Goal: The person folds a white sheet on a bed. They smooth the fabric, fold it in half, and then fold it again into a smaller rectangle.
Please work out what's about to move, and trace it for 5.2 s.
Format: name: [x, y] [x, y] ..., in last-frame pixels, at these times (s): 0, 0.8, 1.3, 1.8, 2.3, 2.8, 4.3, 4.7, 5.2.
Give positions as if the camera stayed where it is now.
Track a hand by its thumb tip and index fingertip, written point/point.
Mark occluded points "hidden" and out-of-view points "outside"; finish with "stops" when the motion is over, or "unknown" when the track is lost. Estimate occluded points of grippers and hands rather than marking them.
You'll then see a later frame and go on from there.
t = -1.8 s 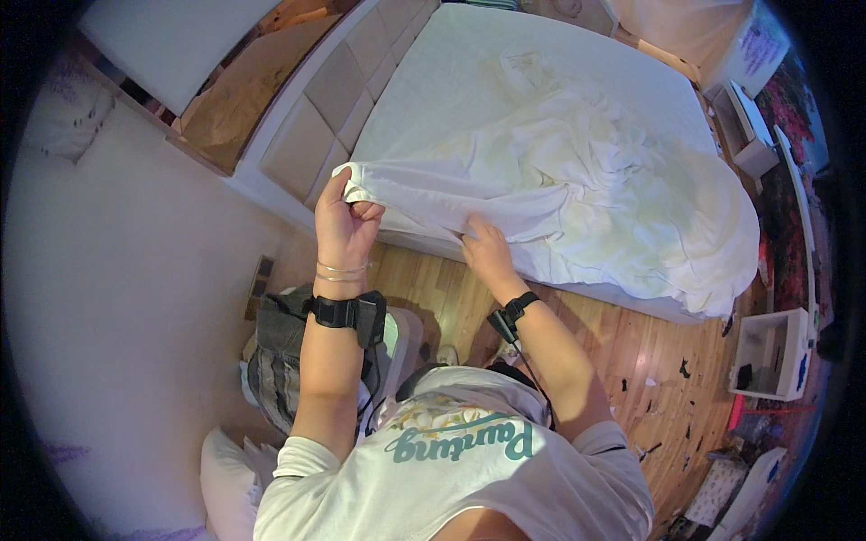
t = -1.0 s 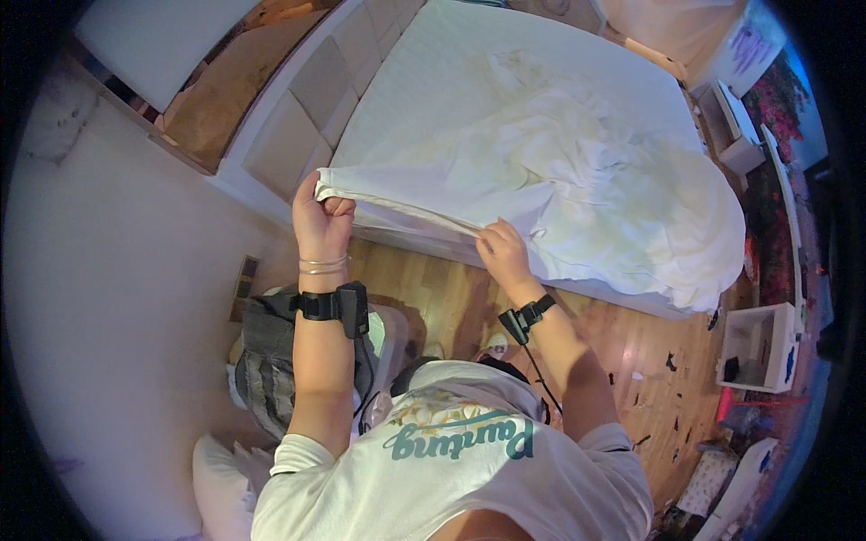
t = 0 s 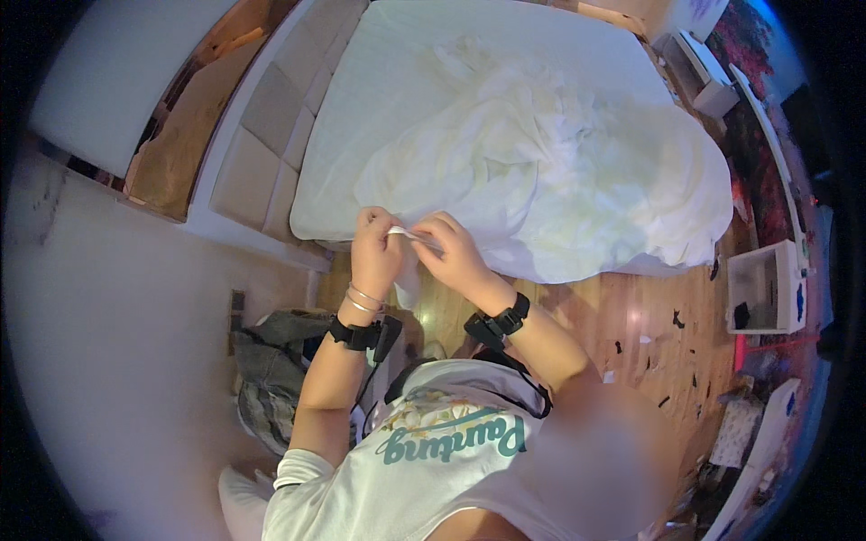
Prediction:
white bed sheet: [534, 169] [547, 173] [544, 171] [543, 165] [557, 159] [591, 166] stops
left hand: [390, 229]/[394, 226] [349, 220]/[359, 221] [344, 221]/[357, 221] [334, 213]/[344, 213] [341, 196]/[348, 188] [492, 224]/[497, 214] [429, 169]/[433, 164] stops
right hand: [418, 243]/[419, 234] [467, 229]/[469, 221] [473, 248]/[474, 230] [504, 230]/[501, 223] [520, 241]/[515, 220] [510, 235]/[508, 218] [537, 241]/[537, 231] [547, 228]/[549, 221] [522, 228]/[540, 208]

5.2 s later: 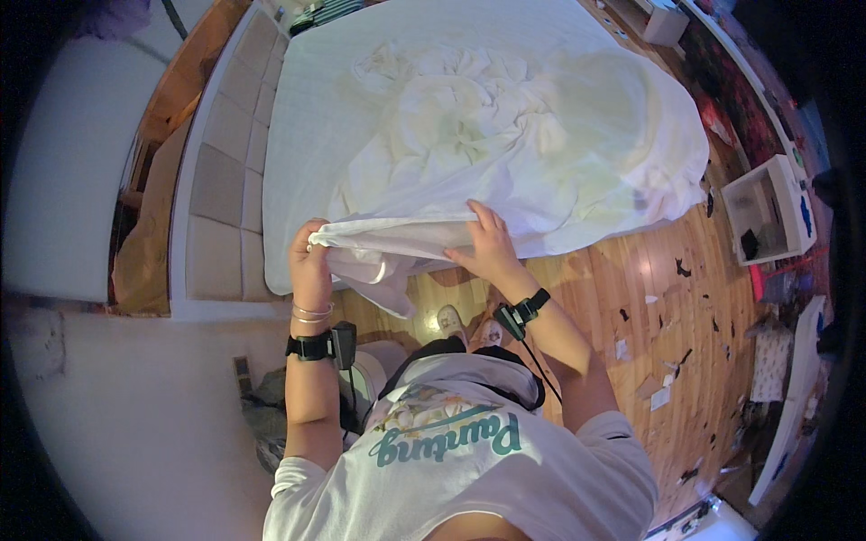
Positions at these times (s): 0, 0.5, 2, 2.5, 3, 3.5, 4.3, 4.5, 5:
white bed sheet: [506, 157] [497, 151] [497, 153] [497, 152] [489, 151] [484, 155] [489, 163] [481, 162] [462, 160]
left hand: [328, 236]/[330, 231] [350, 243]/[349, 238] [359, 230]/[353, 229] [338, 230]/[346, 228] [329, 215]/[338, 218] [351, 225]/[349, 214] [356, 284]/[341, 263] [355, 306]/[346, 277] [328, 317]/[329, 290]
right hand: [452, 250]/[466, 223] [467, 213]/[468, 197] [517, 157]/[505, 135] [429, 264]/[427, 248] [447, 326]/[449, 316] [402, 271]/[392, 254] [396, 292]/[392, 284] [405, 260]/[406, 253] [399, 286]/[395, 282]

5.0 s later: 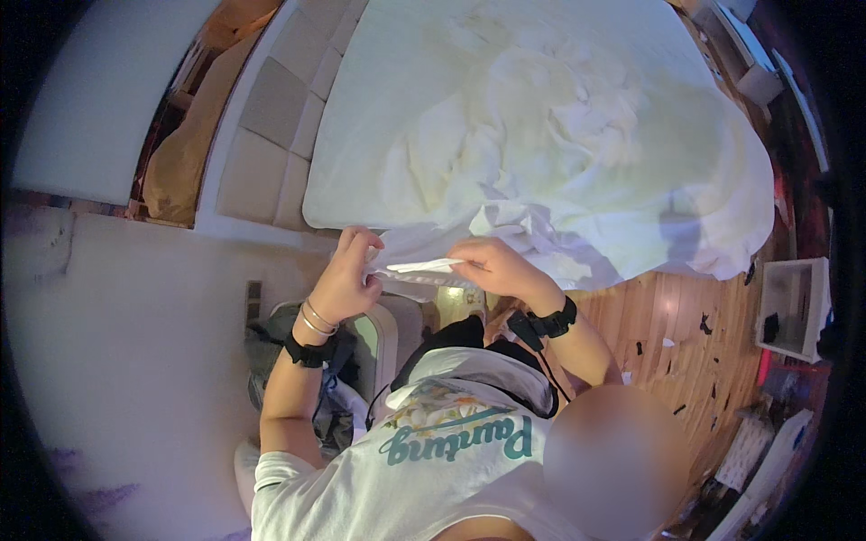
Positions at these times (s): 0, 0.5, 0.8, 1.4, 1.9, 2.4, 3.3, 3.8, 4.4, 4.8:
white bed sheet: [562, 156] [553, 155] [545, 148] [544, 146] [557, 150] [554, 151] [555, 150] [557, 146] [554, 90] [490, 1]
left hand: [370, 278]/[380, 250] [381, 266]/[391, 252] [399, 263]/[396, 244] [401, 263]/[403, 238] [384, 283]/[394, 268] [358, 268]/[362, 250] [352, 237]/[354, 217] [401, 256]/[398, 252] [380, 56]/[392, 50] outside
right hand: [456, 265]/[452, 260] [435, 275]/[419, 253] [442, 257]/[430, 235] [446, 259]/[434, 251] [462, 254]/[449, 243] [468, 221]/[458, 211] [486, 232]/[482, 225] [537, 240]/[534, 230] [527, 132]/[529, 121] outside

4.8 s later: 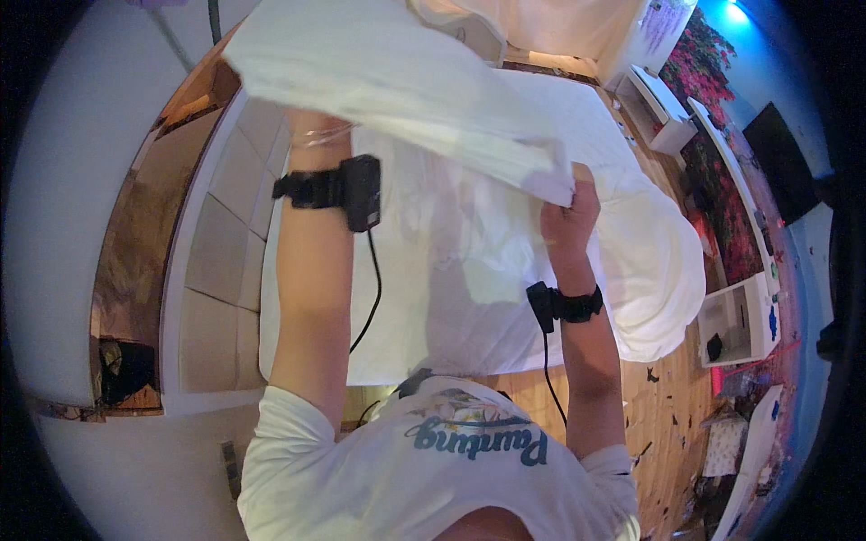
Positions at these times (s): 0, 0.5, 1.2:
white bed sheet: [501, 216] [478, 267] [466, 302]
left hand: [294, 106]/[314, 86] [269, 311]/[267, 301] [385, 390]/[402, 386]
right hand: [547, 185]/[552, 164] [445, 328]/[442, 317] [440, 408]/[429, 404]

